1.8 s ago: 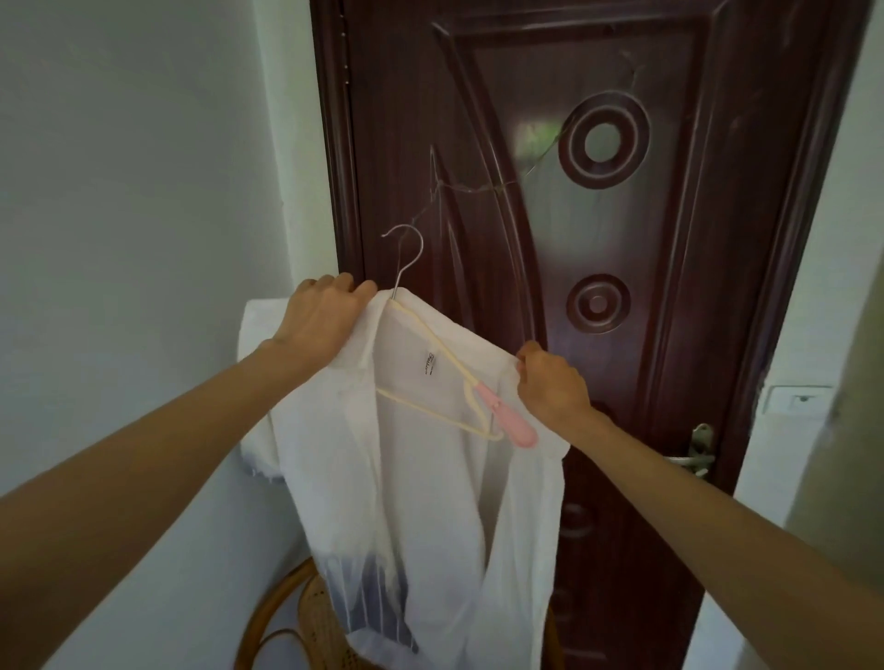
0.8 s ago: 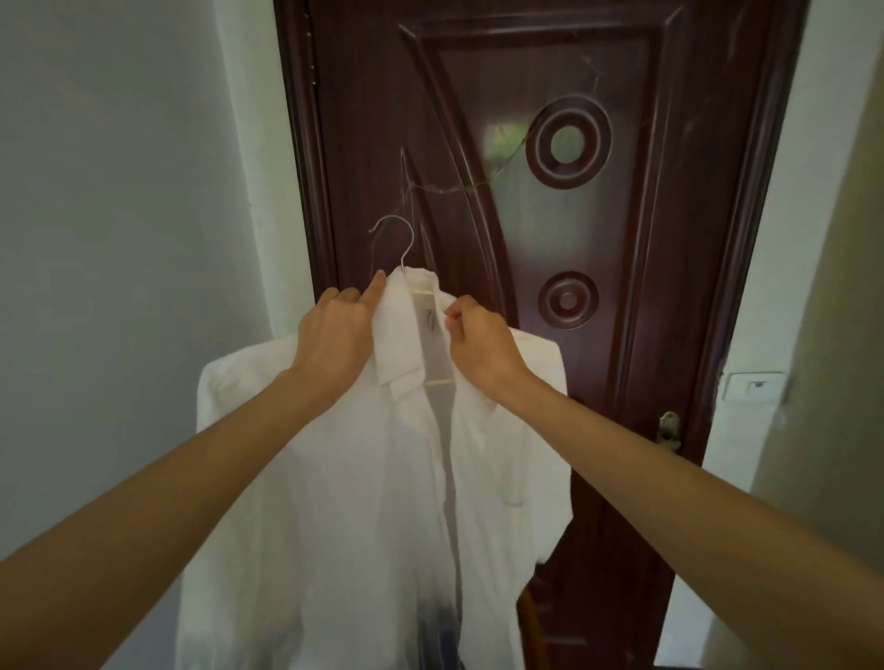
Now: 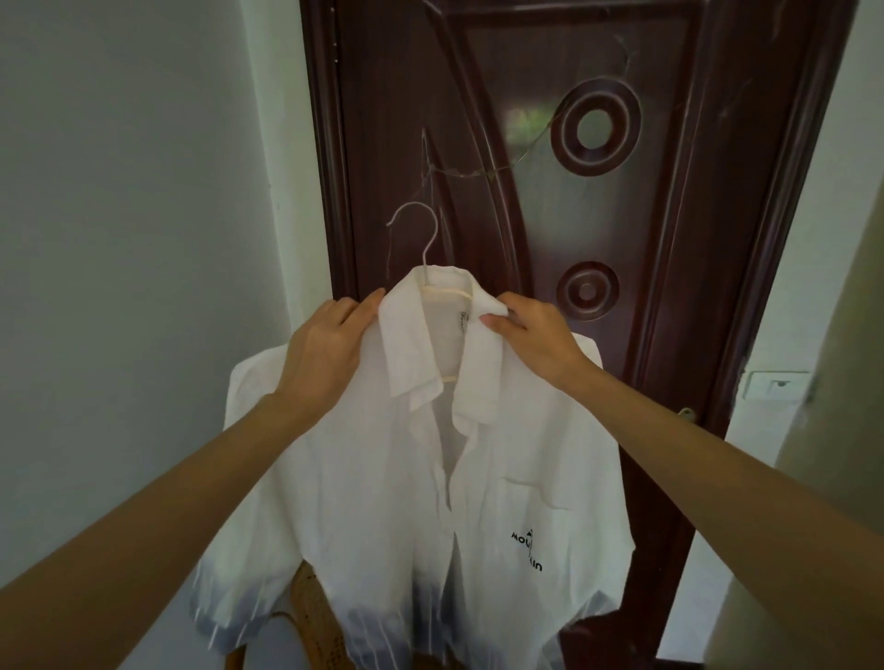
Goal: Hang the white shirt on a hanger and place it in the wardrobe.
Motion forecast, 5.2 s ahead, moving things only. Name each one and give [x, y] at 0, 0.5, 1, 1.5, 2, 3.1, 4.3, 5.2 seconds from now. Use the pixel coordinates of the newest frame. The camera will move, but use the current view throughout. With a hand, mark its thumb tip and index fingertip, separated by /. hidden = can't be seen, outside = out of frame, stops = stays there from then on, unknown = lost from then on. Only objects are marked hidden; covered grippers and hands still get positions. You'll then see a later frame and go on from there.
white shirt with blue striped hem: [431, 477] [431, 485] [452, 486] [458, 474] [448, 483] [455, 467] [448, 479] [439, 458]
cream and pink hanger with metal hook: [439, 321] [430, 328] [463, 326] [494, 321] [477, 325] [467, 312] [464, 327] [425, 293]
left hand: [360, 326]/[368, 291] [334, 317]/[340, 328] [330, 333]/[331, 360] [294, 334]/[306, 337] [288, 368]/[305, 370] [249, 347]/[268, 331] [352, 340]/[340, 358] [313, 323]/[305, 343]
right hand: [485, 315]/[490, 319] [487, 317]/[496, 329] [518, 319]/[521, 327] [543, 324]/[549, 336] [529, 324]/[521, 325] [521, 311]/[513, 306] [517, 316]/[508, 323] [552, 331]/[570, 290]

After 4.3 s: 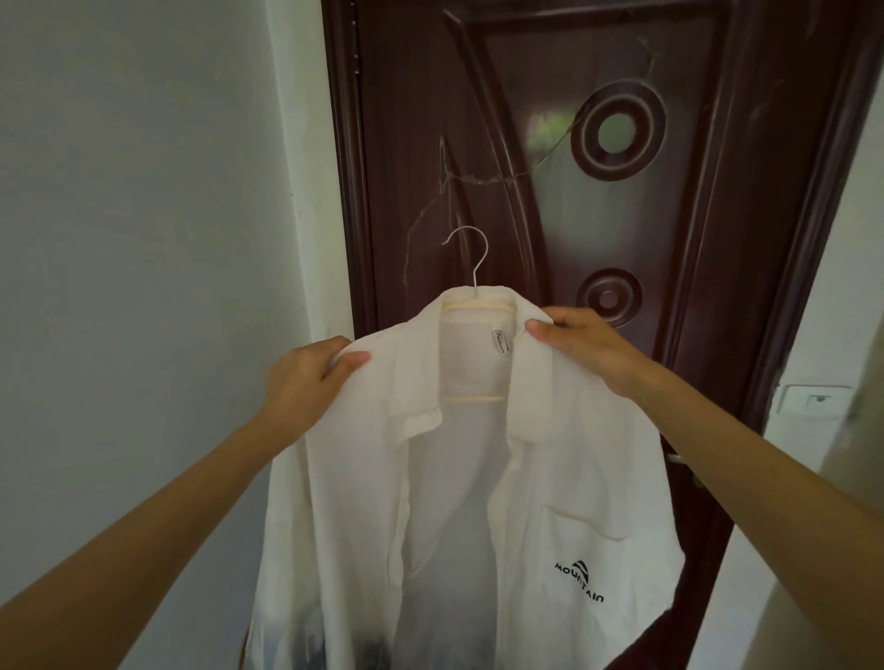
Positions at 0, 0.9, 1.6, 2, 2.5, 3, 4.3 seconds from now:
white shirt with blue striped hem: [456, 490] [448, 468] [409, 471] [405, 489] [416, 492] [430, 494] [437, 490]
cream and pink hanger with metal hook: [475, 336] [437, 301] [407, 311] [406, 339] [416, 338] [428, 330] [451, 324]
left hand: [362, 347]/[350, 365] [324, 330]/[317, 350] [285, 341]/[283, 352] [281, 360]/[282, 371] [290, 355]/[290, 369] [302, 348]/[302, 365] [336, 351]/[329, 343]
right hand: [529, 325]/[521, 332] [566, 341]/[585, 299] [578, 341]/[568, 328] [568, 329]/[562, 329] [527, 331]/[520, 332] [515, 307]/[529, 338] [510, 310]/[524, 332]

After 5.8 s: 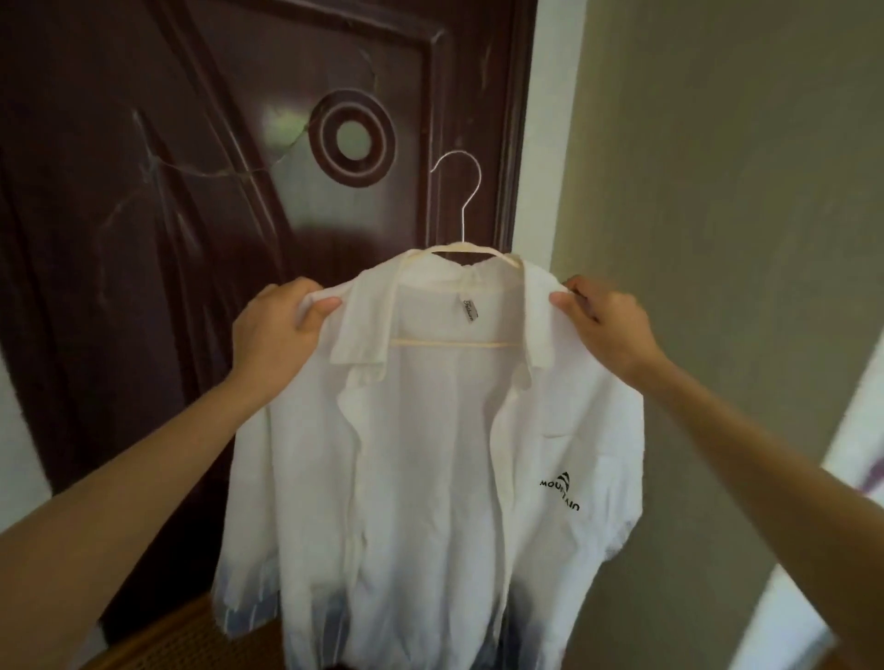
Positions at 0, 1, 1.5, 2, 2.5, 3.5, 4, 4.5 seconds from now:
white shirt with blue striped hem: [435, 463] outside outside outside outside outside outside outside
cream and pink hanger with metal hook: [460, 282] outside hidden hidden outside outside outside outside
left hand: [334, 290]/[319, 288] [834, 446]/[777, 438] outside outside outside outside outside outside
right hand: [559, 291]/[563, 299] outside unknown

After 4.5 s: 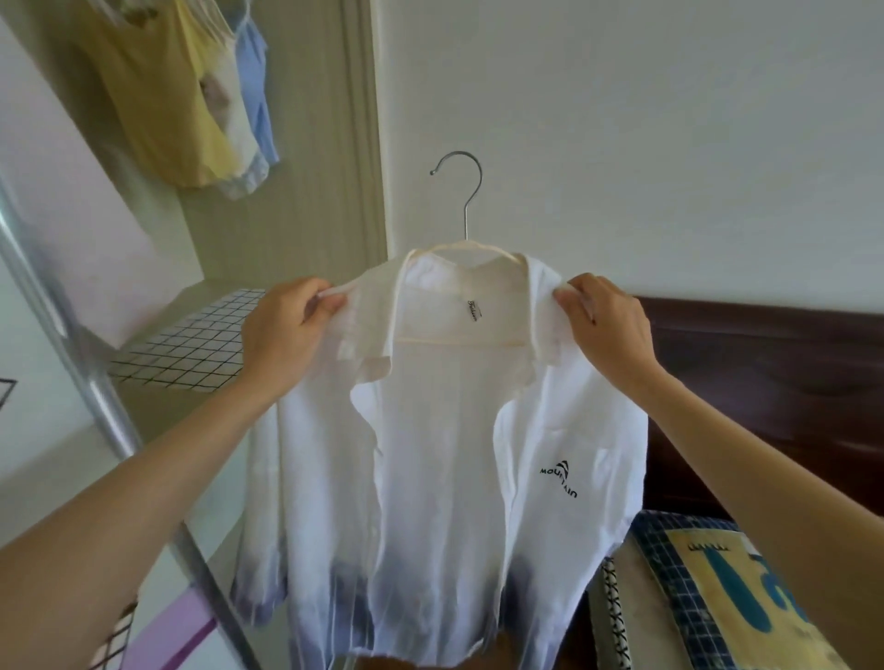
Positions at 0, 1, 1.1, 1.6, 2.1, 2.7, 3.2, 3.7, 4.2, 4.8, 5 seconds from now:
white shirt with blue striped hem: [439, 456] [354, 262] [333, 253] [242, 214] [231, 168] [272, 110] [265, 81] [204, 78] [40, 16] outside outside
cream and pink hanger with metal hook: [464, 279] [341, 113] [320, 98] [221, 52] [189, 25] outside outside outside outside outside outside
left hand: [338, 292]/[329, 306] [269, 121]/[249, 145] [245, 101]/[226, 119] [116, 47]/[90, 58] [63, 35]/[48, 46] outside outside outside outside outside outside
right hand: [566, 286]/[572, 297] [408, 115]/[408, 123] [388, 102]/[389, 111] [294, 64]/[301, 79] [274, 36]/[290, 53] outside outside outside outside outside outside

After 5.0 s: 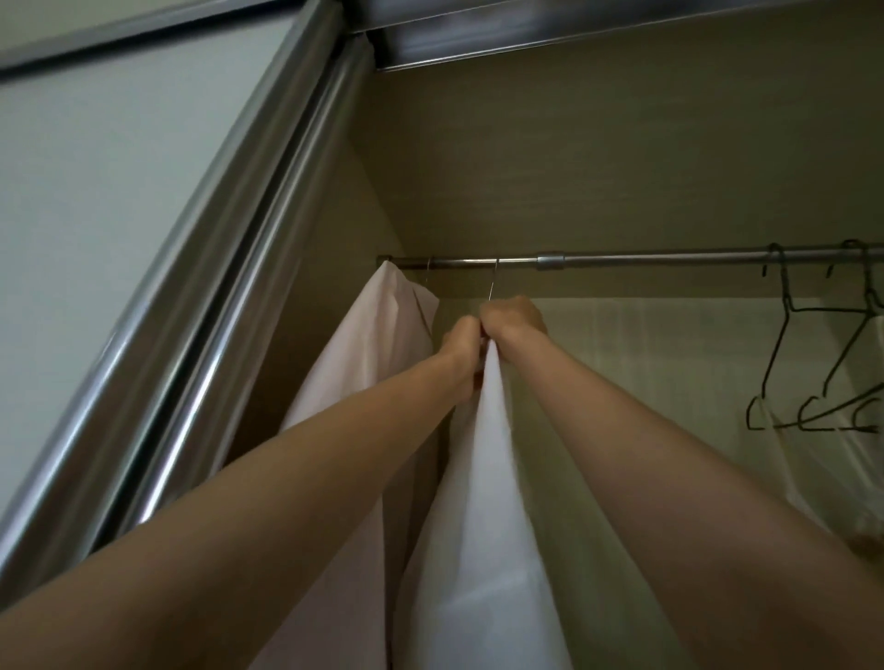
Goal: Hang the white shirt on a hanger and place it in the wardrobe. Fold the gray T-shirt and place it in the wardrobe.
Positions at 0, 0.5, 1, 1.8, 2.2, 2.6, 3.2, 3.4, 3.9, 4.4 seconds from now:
white shirt with blue striped hem: [481, 525] [441, 508] [448, 538] outside outside outside hidden hidden hidden hidden
cream and pink hanger with metal hook: [490, 298] [469, 294] [473, 297] hidden hidden hidden hidden hidden hidden hidden
right hand: [484, 309]/[480, 320] [428, 316]/[424, 320] [442, 336]/[433, 339] [538, 597]/outside unknown

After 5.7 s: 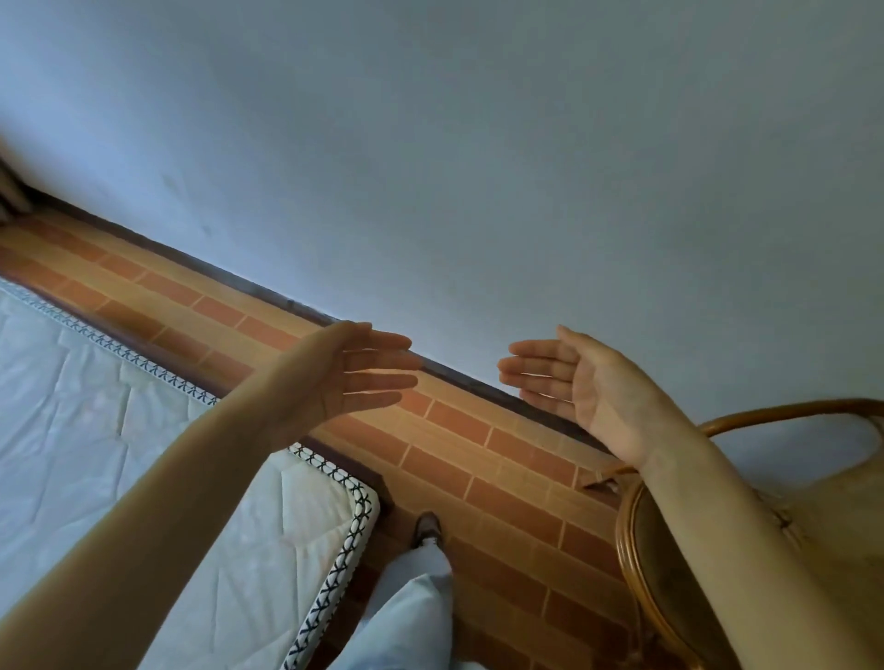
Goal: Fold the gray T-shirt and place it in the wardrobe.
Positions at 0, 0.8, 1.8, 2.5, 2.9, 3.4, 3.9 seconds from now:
left hand: [370, 332]/[411, 350] [250, 173]/[283, 182] outside/[25, 98] outside outside outside outside
right hand: [555, 331]/[509, 352] [369, 132]/[351, 157] [71, 45]/[68, 73] outside outside outside outside

